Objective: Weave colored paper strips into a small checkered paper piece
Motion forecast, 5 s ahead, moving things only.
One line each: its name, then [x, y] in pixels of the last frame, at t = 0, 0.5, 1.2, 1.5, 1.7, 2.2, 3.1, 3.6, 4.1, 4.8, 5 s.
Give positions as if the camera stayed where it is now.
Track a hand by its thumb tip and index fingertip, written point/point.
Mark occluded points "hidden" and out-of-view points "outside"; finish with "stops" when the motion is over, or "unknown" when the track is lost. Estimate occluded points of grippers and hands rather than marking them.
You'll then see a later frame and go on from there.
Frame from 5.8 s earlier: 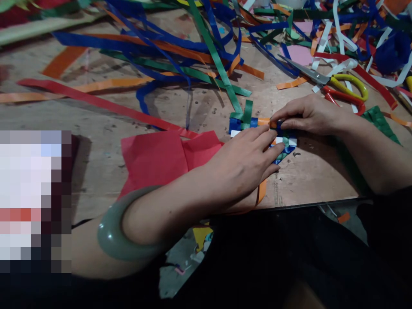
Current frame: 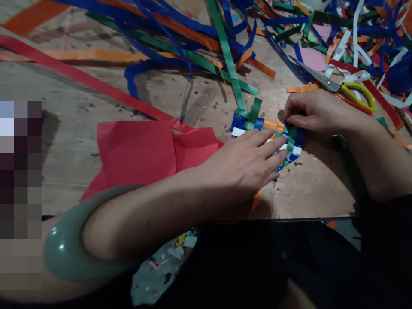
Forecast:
left hand: [279, 170]/[285, 155] [279, 171]/[286, 155] [279, 172]/[286, 154] [280, 171]/[286, 154] [279, 171]/[286, 153] [279, 169]/[286, 157] [281, 168]/[285, 154] [282, 167]/[283, 153] [280, 164]/[264, 161] [253, 113]/[237, 125] [247, 107]/[244, 108]
right hand: [288, 120]/[280, 123] [288, 123]/[282, 128] [285, 121]/[280, 124] [285, 123]/[280, 126] [284, 122]/[281, 125] [291, 132]/[289, 133] unknown

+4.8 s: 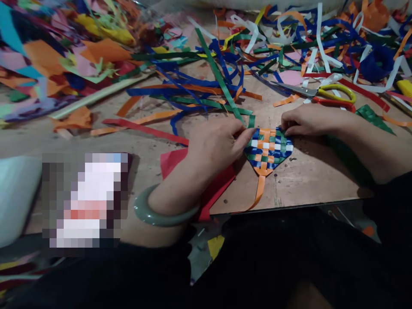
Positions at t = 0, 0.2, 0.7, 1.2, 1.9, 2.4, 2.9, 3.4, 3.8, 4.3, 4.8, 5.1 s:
checkered woven paper piece: [266, 148] [265, 147] [268, 150] [276, 147] [264, 129] [283, 147] [284, 149] [283, 147] [289, 149] [307, 125] [280, 158] [272, 144]
left hand: [249, 126]/[241, 138] [245, 123]/[244, 124] [247, 136]/[251, 121] [258, 126]/[256, 110] [257, 129]/[257, 136] [272, 147]/[269, 153] [272, 148]/[270, 154] [272, 145]/[269, 153] [280, 149]/[280, 154] [268, 124]/[268, 135] [269, 131]/[267, 139] [255, 117]/[251, 125]
right hand: [286, 133]/[284, 133] [286, 132]/[283, 132] [277, 124]/[277, 125] [276, 132]/[279, 134] [273, 121]/[273, 127] [273, 117]/[258, 118] [276, 120]/[263, 126] [276, 114]/[259, 106] [273, 119]/[274, 122] [287, 90]/[292, 93] [265, 123]/[262, 123] [265, 120]/[271, 120]

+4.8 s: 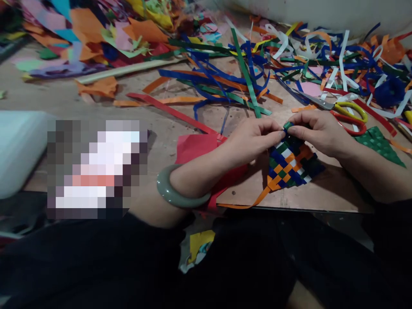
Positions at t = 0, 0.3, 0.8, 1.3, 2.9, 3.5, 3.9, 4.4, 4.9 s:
checkered woven paper piece: [292, 161] [288, 147] [290, 149] [289, 151] [300, 141] [284, 127] [278, 138] [283, 146] [288, 143]
left hand: [287, 134]/[283, 141] [277, 120]/[273, 126] [278, 120]/[273, 126] [279, 124]/[282, 115] [302, 139]/[304, 142] [269, 110]/[257, 85] [267, 100]/[261, 93] [273, 123]/[268, 134] [274, 126]/[267, 137]
right hand: [284, 127]/[280, 127] [289, 124]/[290, 125] [286, 133]/[297, 139] [284, 138]/[294, 142] [303, 130]/[299, 135] [315, 86]/[299, 100] [295, 126]/[288, 109] [295, 126]/[289, 107] [301, 107]/[301, 88]

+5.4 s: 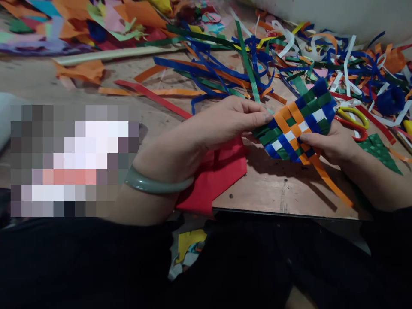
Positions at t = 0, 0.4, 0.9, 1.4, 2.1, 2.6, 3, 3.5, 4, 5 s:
checkered woven paper piece: [297, 126] [299, 127] [299, 129] [298, 129] [297, 125] [296, 125] [317, 96] [312, 98] [308, 102] [282, 126]
left hand: [275, 118]/[271, 129] [281, 124]/[273, 136] [278, 132]/[269, 139] [275, 134]/[268, 138] [279, 123]/[271, 134] [278, 119]/[273, 131] [279, 109]/[277, 123] [293, 130]/[287, 143] [290, 124]/[281, 138] [286, 158]/[297, 129]
right hand: [293, 141]/[293, 131] [295, 142]/[294, 128] [294, 143]/[292, 131] [293, 141]/[293, 131] [294, 136]/[295, 125] [293, 136]/[294, 124] [318, 98]/[318, 110] [306, 113]/[296, 120] [299, 119]/[290, 126] [294, 136]/[287, 139]

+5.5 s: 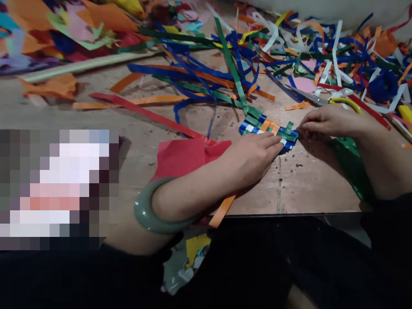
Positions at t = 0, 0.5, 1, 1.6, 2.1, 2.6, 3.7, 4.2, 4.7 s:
checkered woven paper piece: [266, 137] [270, 146] [272, 148] [273, 147] [272, 145] stops
left hand: [273, 154]/[284, 149] [280, 170]/[286, 162] [288, 170]/[288, 157] [290, 169]/[287, 157] [293, 169]/[288, 159] [291, 167]/[290, 158] [287, 173]/[286, 165] stops
right hand: [297, 133]/[301, 135] [297, 137]/[287, 137] [296, 137]/[289, 140] [295, 134]/[283, 136] [300, 143]/[291, 140] [306, 149]/[286, 145] [299, 156]/[285, 154] [301, 150]/[289, 151] [298, 153]/[285, 151]

